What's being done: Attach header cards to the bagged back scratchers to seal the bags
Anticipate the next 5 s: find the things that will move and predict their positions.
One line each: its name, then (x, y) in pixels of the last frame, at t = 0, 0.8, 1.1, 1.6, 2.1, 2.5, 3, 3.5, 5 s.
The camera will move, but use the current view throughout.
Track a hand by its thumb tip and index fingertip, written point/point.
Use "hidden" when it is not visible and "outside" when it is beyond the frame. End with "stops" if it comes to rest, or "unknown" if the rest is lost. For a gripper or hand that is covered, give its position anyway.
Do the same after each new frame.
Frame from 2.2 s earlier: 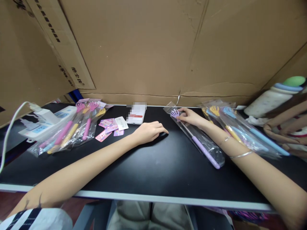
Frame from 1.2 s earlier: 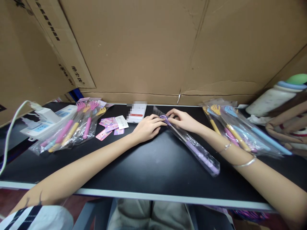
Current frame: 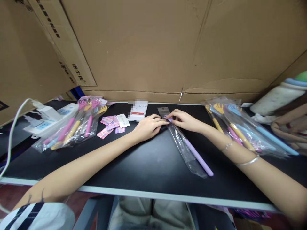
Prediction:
bagged purple back scratcher: (185, 142) (174, 140) (169, 140) (167, 141) (166, 139) (166, 140) (165, 138) (167, 141) (173, 150)
left hand: (161, 126)/(169, 123) (159, 125)/(164, 119) (158, 125)/(164, 119) (158, 125)/(165, 119) (160, 126)/(166, 120) (160, 126)/(166, 121) (160, 127)/(166, 120) (163, 129)/(165, 127) (104, 114)/(106, 113)
right hand: (171, 120)/(166, 119) (173, 139)/(163, 123) (168, 139)/(162, 125) (171, 165)/(159, 136) (166, 159)/(161, 137) (164, 176)/(152, 151) (161, 165)/(153, 154) (162, 145)/(159, 143) (172, 126)/(169, 127)

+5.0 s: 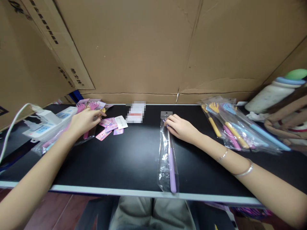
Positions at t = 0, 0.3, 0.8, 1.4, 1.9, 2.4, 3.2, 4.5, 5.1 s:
bagged purple back scratcher: (169, 149) (169, 149) (169, 149) (169, 149) (169, 149) (169, 149) (170, 149) (170, 153) (166, 155)
header card with white back: (111, 127) (111, 127) (112, 128) (112, 127) (113, 122) (123, 115) (171, 118) (168, 122) (163, 123)
left hand: (102, 117)/(104, 116) (102, 125)/(109, 119) (107, 125)/(108, 120) (114, 130)/(115, 122) (110, 119)/(110, 119) (119, 112)/(118, 113) (166, 112)/(169, 111) (164, 109)/(164, 111) (162, 107)/(163, 106)
right hand: (168, 126)/(166, 127) (168, 127)/(165, 127) (172, 122)/(169, 124) (173, 121)/(170, 123) (174, 121)/(170, 124) (174, 120)/(170, 122) (174, 117)/(174, 114) (171, 120)/(172, 117) (167, 122)/(168, 120)

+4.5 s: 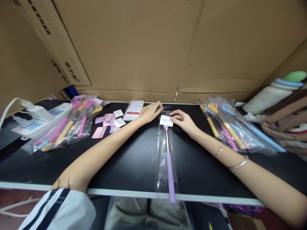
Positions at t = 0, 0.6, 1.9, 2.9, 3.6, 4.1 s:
header card with white back: (166, 121) (162, 123) (165, 106) stops
left hand: (163, 108)/(162, 109) (161, 106)/(161, 105) (159, 104)/(161, 103) (161, 108)/(161, 102) (161, 107)/(162, 104) (161, 106)/(161, 105)
right hand: (169, 119)/(170, 116) (166, 121)/(166, 119) (169, 104)/(171, 105) (164, 108)/(166, 104) (165, 106)/(170, 110) (164, 108)/(166, 108)

